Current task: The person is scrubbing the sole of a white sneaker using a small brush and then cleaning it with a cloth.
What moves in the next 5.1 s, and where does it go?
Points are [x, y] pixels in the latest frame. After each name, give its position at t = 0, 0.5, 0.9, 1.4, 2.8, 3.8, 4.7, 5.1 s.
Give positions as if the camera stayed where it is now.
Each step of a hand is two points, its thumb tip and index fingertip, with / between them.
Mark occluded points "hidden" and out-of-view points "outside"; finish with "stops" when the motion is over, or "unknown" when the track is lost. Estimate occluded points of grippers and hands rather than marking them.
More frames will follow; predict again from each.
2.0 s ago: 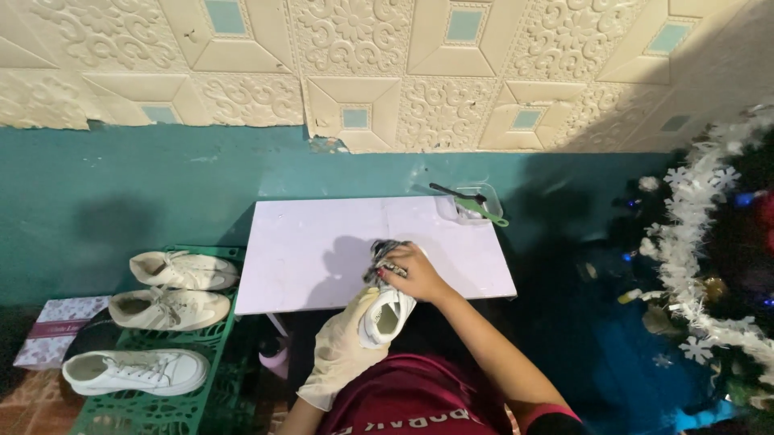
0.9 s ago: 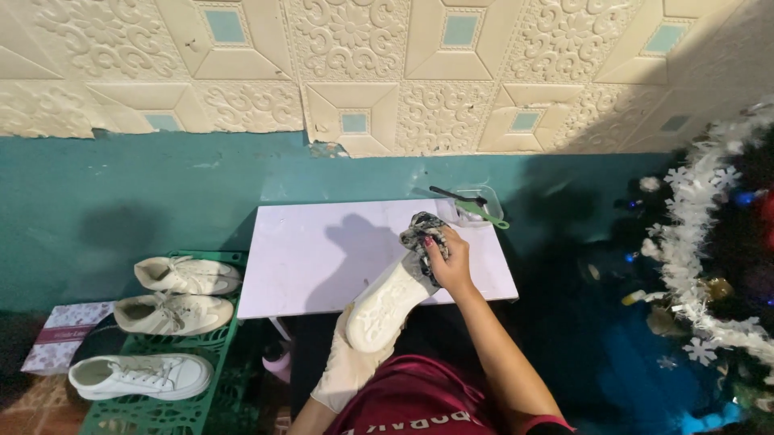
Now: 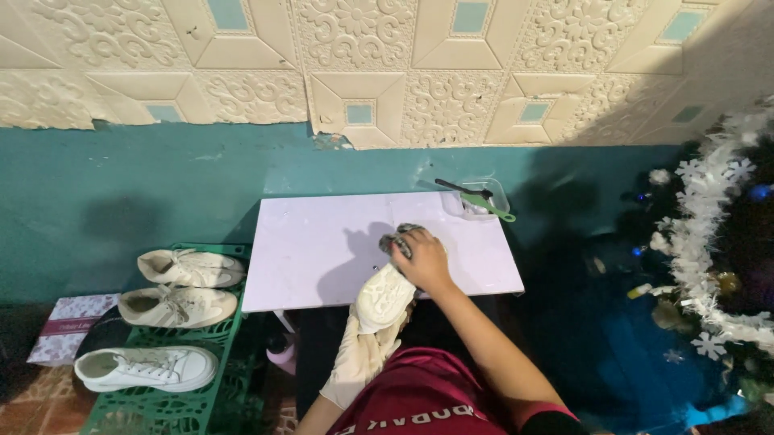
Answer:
white lace-up sneaker: [388, 290] [395, 297] [408, 266] [402, 285] [392, 290] [407, 260] [413, 273] [407, 293]
black and white patterned cloth: [399, 240] [394, 256] [352, 290] [432, 229] [395, 253] [366, 288] [368, 325] [428, 232]
left hand: [350, 308]/[387, 303] [351, 308]/[379, 307] [349, 303]/[372, 304] [352, 296]/[384, 295] [355, 342]/[386, 334] [353, 308]/[377, 302] [368, 301]/[381, 295] [383, 307]/[397, 314]
right hand: [392, 246]/[395, 236] [397, 269]/[394, 264] [345, 314]/[345, 305] [429, 229]/[430, 224] [394, 265]/[391, 251] [370, 305]/[363, 289] [373, 345]/[365, 332] [433, 231]/[429, 230]

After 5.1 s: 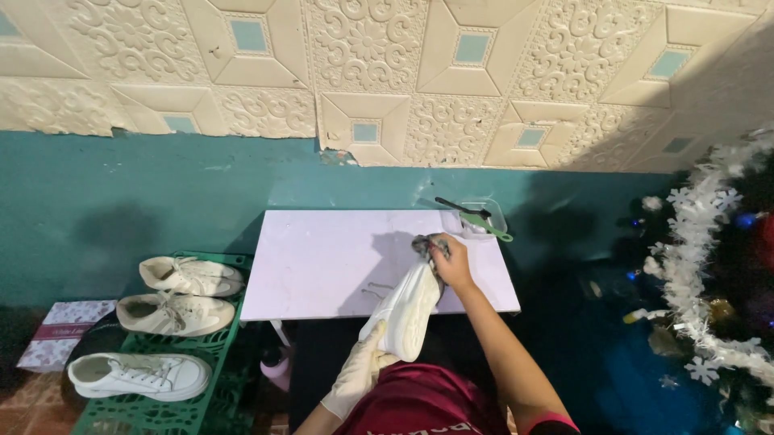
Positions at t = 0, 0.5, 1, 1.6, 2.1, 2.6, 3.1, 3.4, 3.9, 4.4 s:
white lace-up sneaker: [405, 309] [416, 292] [404, 303] [405, 265] [376, 269] [366, 304] [356, 310] [361, 299] [355, 306] [361, 299]
black and white patterned cloth: [428, 250] [393, 330] [431, 246] [440, 207] [394, 273] [398, 285] [383, 288] [392, 274] [399, 282] [416, 282]
left hand: [381, 322]/[395, 331] [387, 325]/[386, 327] [380, 321]/[384, 330] [396, 281]/[372, 259] [411, 305]/[382, 263] [363, 326]/[333, 297] [362, 336]/[354, 298] [343, 336]/[337, 288] [341, 327]/[302, 288] [354, 314]/[307, 302]
right hand: [432, 250]/[429, 249] [395, 342]/[394, 329] [431, 227]/[431, 238] [441, 214]/[442, 208] [394, 309]/[388, 270] [405, 270]/[398, 277] [389, 292]/[379, 275] [394, 264]/[397, 260] [394, 293]/[402, 280] [422, 269]/[424, 268]

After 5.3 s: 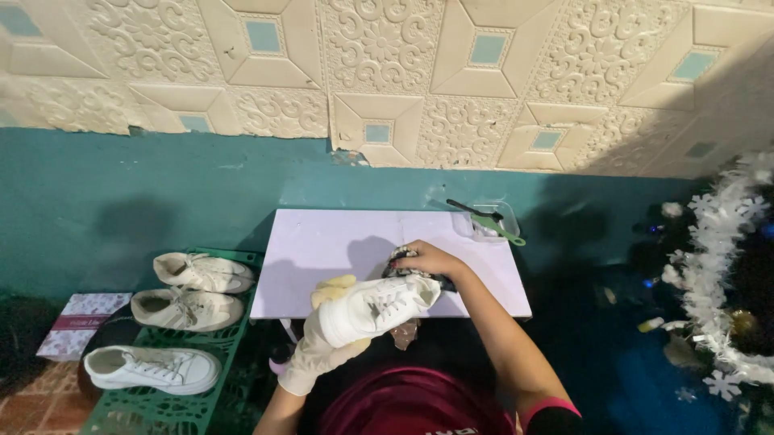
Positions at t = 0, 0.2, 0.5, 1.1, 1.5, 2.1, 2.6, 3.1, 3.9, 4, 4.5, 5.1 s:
white lace-up sneaker: [379, 307] [383, 314] [386, 311] [379, 319] [357, 310] [371, 290] [379, 285] [384, 291] stops
black and white patterned cloth: [411, 263] [373, 267] [389, 261] [402, 297] [415, 271] [431, 254] [455, 261] stops
left hand: [374, 326]/[343, 293] [388, 331]/[370, 296] [397, 333]/[383, 300] [400, 340]/[372, 302] [369, 336]/[334, 303] [331, 313]/[323, 276] [385, 229]/[390, 220] [381, 260]/[380, 260] [371, 280]/[373, 276] [367, 276]/[365, 273] [331, 278]/[332, 275] [375, 282]/[370, 286]
right hand: [389, 264]/[391, 267] [362, 265]/[364, 268] [390, 259]/[390, 262] [414, 288]/[416, 300] [419, 261]/[415, 259] [413, 249]/[425, 250] [401, 293]/[390, 282] [383, 301]/[384, 282] [407, 281]/[403, 289] [413, 281]/[408, 288] [432, 286]/[430, 294] [392, 283]/[397, 287]

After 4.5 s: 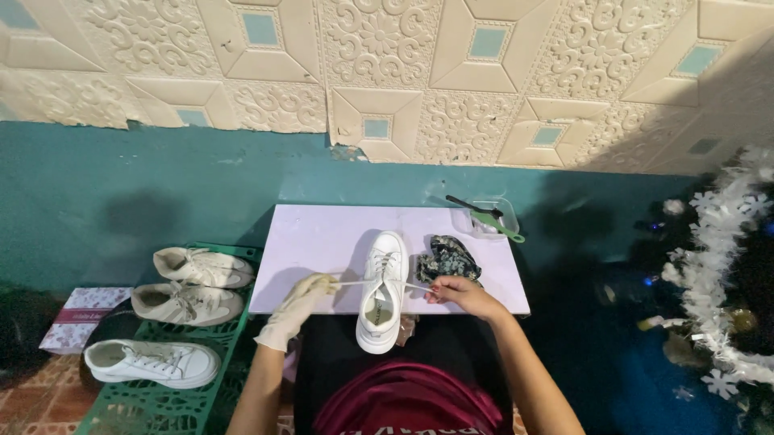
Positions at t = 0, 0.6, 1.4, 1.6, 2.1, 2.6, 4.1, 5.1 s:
left hand: [329, 280]/[331, 276] [373, 284]/[368, 288] [373, 278]/[373, 281] [378, 261]/[374, 262] [385, 282]/[388, 270] [386, 267]/[387, 262] [382, 280]/[378, 278] [368, 274]/[374, 270]
right hand: [431, 288]/[429, 295] [390, 285]/[395, 288] [402, 282]/[403, 283] [401, 279]/[399, 278] [387, 273]/[384, 274] [388, 270]/[384, 263] [383, 272]/[376, 273] [384, 276]/[386, 277]

